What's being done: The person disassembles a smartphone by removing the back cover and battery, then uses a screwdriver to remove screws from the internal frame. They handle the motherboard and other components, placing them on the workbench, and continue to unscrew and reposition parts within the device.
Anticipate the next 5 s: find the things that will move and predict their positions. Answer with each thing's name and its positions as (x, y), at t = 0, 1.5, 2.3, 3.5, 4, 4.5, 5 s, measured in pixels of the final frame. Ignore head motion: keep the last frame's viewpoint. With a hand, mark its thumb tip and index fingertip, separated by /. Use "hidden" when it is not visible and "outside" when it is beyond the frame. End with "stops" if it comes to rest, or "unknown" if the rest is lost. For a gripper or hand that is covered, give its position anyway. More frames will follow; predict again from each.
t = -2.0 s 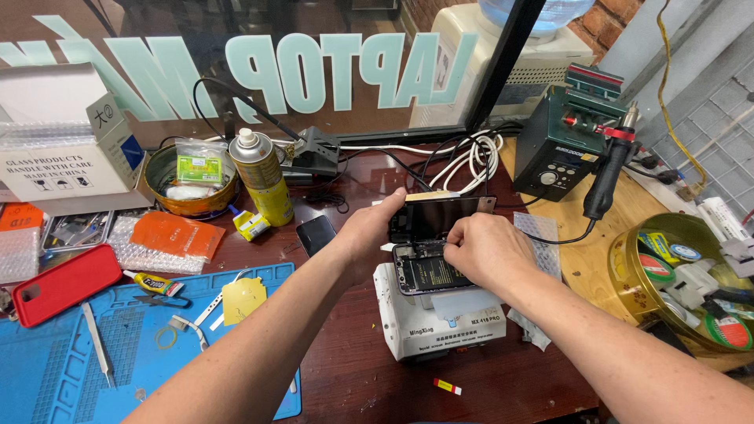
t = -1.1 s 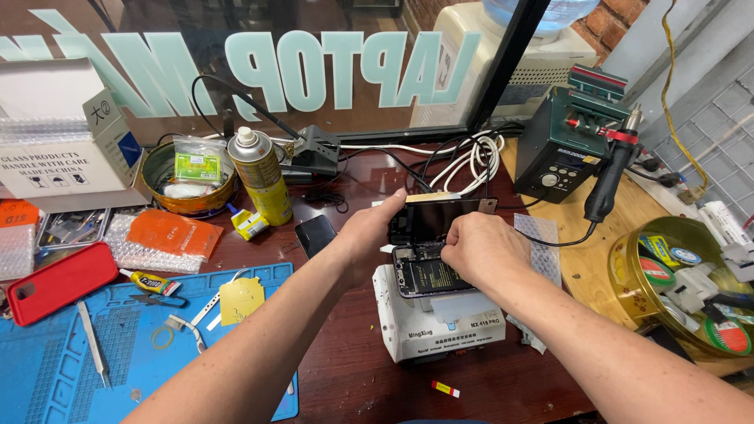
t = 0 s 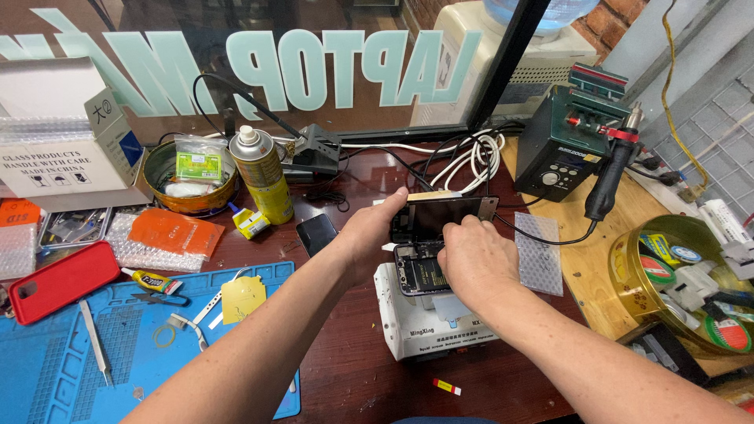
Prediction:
black phone display assembly: (441, 217) (447, 203) (489, 201) (445, 217) (375, 235) (461, 228) (470, 250)
open phone body with battery: (434, 270) (434, 270) (434, 270) (256, 343) (154, 410) (157, 408) (155, 399)
left hand: (403, 191)/(420, 210) (379, 224)/(356, 210) (375, 278)/(382, 277) (189, 340)/(209, 322) (93, 395)/(112, 387) (136, 362)/(95, 362) (433, 256)/(416, 237)
right hand: (446, 254)/(455, 251) (459, 189)/(448, 181) (499, 193)/(490, 203) (459, 201)/(443, 209) (398, 227)/(383, 230) (482, 225)/(468, 222) (463, 252)/(465, 248)

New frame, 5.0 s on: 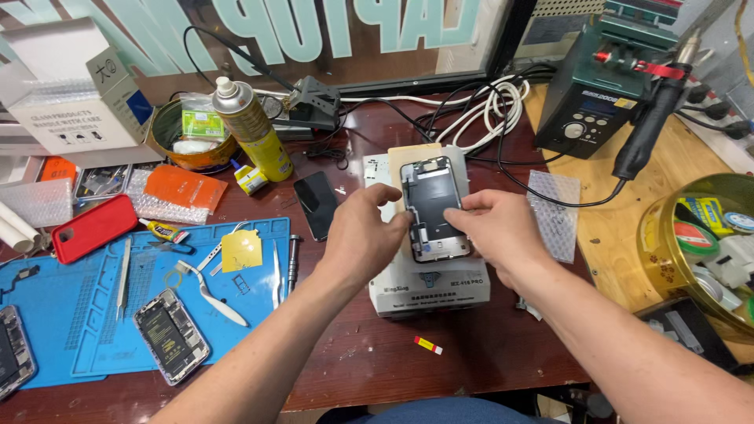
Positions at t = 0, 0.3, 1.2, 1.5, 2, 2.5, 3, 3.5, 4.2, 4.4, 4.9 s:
black phone display assembly: (434, 208) (438, 206) (420, 197) (420, 197) (420, 197) (418, 204) stops
gold screwdriver with purple band: (497, 214) (497, 214) (523, 154) (493, 143) (463, 140) (456, 123) (455, 126) (444, 122) (438, 115) (429, 123) (423, 125)
left hand: (407, 216)/(394, 196) (429, 231)/(400, 194) (370, 169)/(368, 166) (422, 166)/(432, 178) (417, 180)/(420, 191) (415, 194)/(399, 165) (438, 209)/(420, 169) (433, 210)/(417, 170) stops
right hand: (444, 212)/(450, 209) (507, 192)/(509, 190) (535, 161)/(536, 160) (516, 150)/(506, 148) (474, 130)/(462, 140) (457, 135)/(479, 81) (453, 141)/(470, 93) (438, 144)/(451, 102) (442, 117)/(453, 92) (428, 125)/(437, 104) (423, 129)/(431, 109)

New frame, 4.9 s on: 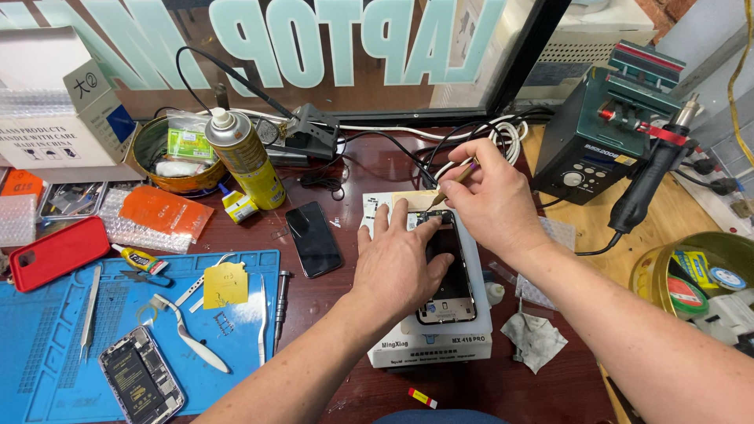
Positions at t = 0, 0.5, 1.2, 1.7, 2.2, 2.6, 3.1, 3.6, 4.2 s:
gold screwdriver with purple band: (450, 186) (450, 187) (437, 191) (437, 194) (439, 190) (450, 178) (457, 173) (477, 186) (477, 187)
left hand: (448, 264)/(436, 221) (449, 265)/(437, 222) (448, 264)/(435, 224) (399, 208)/(397, 199) (406, 203)/(408, 199) (401, 201)/(409, 199) (411, 206)/(414, 202) (410, 206)/(414, 199) (402, 196)/(407, 192)
right hand: (444, 182)/(453, 162) (446, 183)/(454, 164) (434, 188)/(424, 175) (438, 184)/(426, 175) (440, 187)/(427, 175) (450, 178)/(445, 165) (455, 169)/(454, 157) (476, 182)/(471, 169) (474, 181)/(470, 168)

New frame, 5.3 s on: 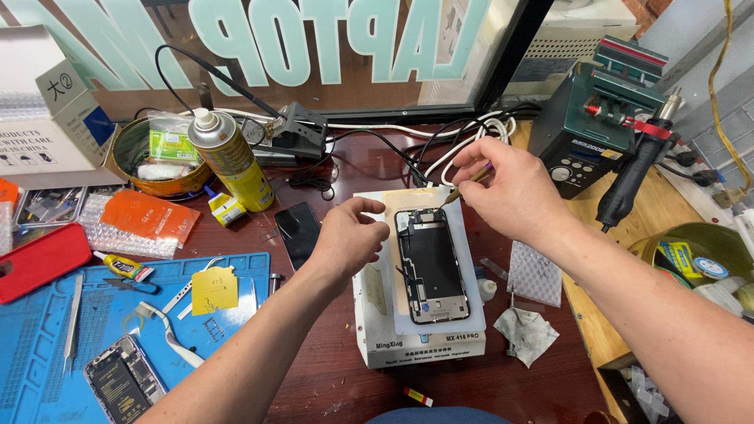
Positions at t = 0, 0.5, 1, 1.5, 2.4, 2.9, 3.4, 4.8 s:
gold screwdriver with purple band: (468, 185) (455, 189) (461, 186) (461, 177) (501, 227) (384, 258) (250, 289) (279, 282)
left hand: (384, 233)/(384, 213) (390, 230)/(393, 210) (388, 230)/(389, 210) (411, 208)/(417, 217) (408, 245)/(425, 256) (359, 289)/(367, 297) (252, 325)/(261, 330) (296, 256)/(298, 244)
right hand: (464, 182)/(458, 166) (445, 184)/(451, 177) (457, 180)/(458, 167) (462, 173)/(459, 141) (492, 181)/(481, 169) (375, 254)/(370, 234) (264, 289)/(267, 283) (508, 240)/(512, 241)

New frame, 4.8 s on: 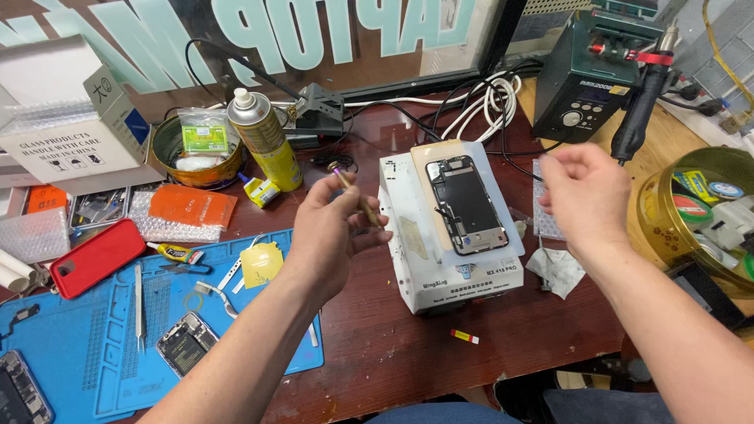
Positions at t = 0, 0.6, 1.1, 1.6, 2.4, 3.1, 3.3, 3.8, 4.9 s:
gold screwdriver with purple band: (358, 199) (367, 270) (385, 264) stops
silver precision screwdriver: (543, 259) (555, 221) (627, 200) (633, 157) (676, 117) (512, 113) (511, 115) (500, 120) (489, 112)
crumpled white wipe: (556, 270) (556, 270) (635, 209) (703, 145) (601, 195) (569, 194) stops
left hand: (355, 194)/(354, 186) (363, 271)/(356, 264) (355, 184)/(341, 181) (646, 124)/(644, 148) (589, 165)/(582, 155) (484, 190)/(461, 160) (483, 191)/(463, 158) (480, 196)/(463, 159) (433, 151)/(430, 144)
right hand: (544, 161)/(547, 163) (559, 224)/(557, 227) (613, 182)/(625, 171) (664, 127)/(645, 124) (684, 106)/(691, 95) (505, 115)/(512, 98) (505, 115)/(513, 97) (487, 124)/(502, 111) (481, 113)/(475, 104)

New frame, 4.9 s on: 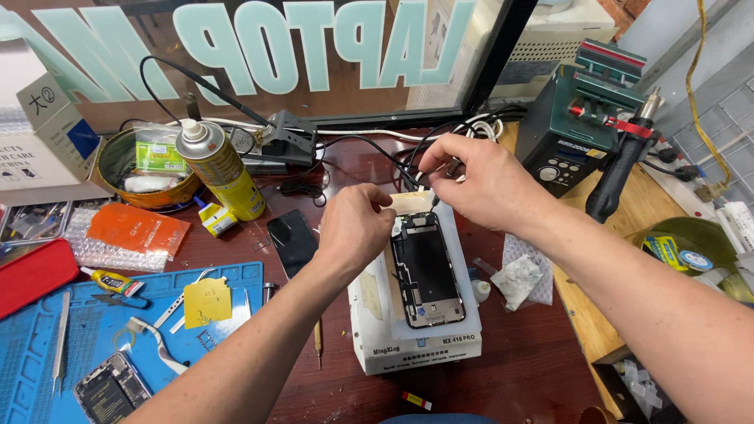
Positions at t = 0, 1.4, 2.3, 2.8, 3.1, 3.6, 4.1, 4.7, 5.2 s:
silver precision screwdriver: (443, 181) (457, 181) (447, 182) (444, 170) (445, 167) (467, 175) (471, 179) (474, 186) (469, 196)
left hand: (386, 211)/(386, 201) (388, 213)/(386, 202) (381, 215)/(384, 202) (399, 211)/(394, 198) (391, 204)/(391, 202) (389, 204)/(393, 198) (377, 206)/(381, 194) (380, 207)/(382, 201) (421, 251)/(409, 222)
right hand: (434, 182)/(429, 171) (457, 174)/(448, 162) (442, 184)/(431, 167) (440, 165)/(434, 147) (440, 165)/(438, 145) (464, 171)/(462, 153) (471, 177)/(469, 156) (473, 183)/(470, 163) (466, 193)/(462, 178)

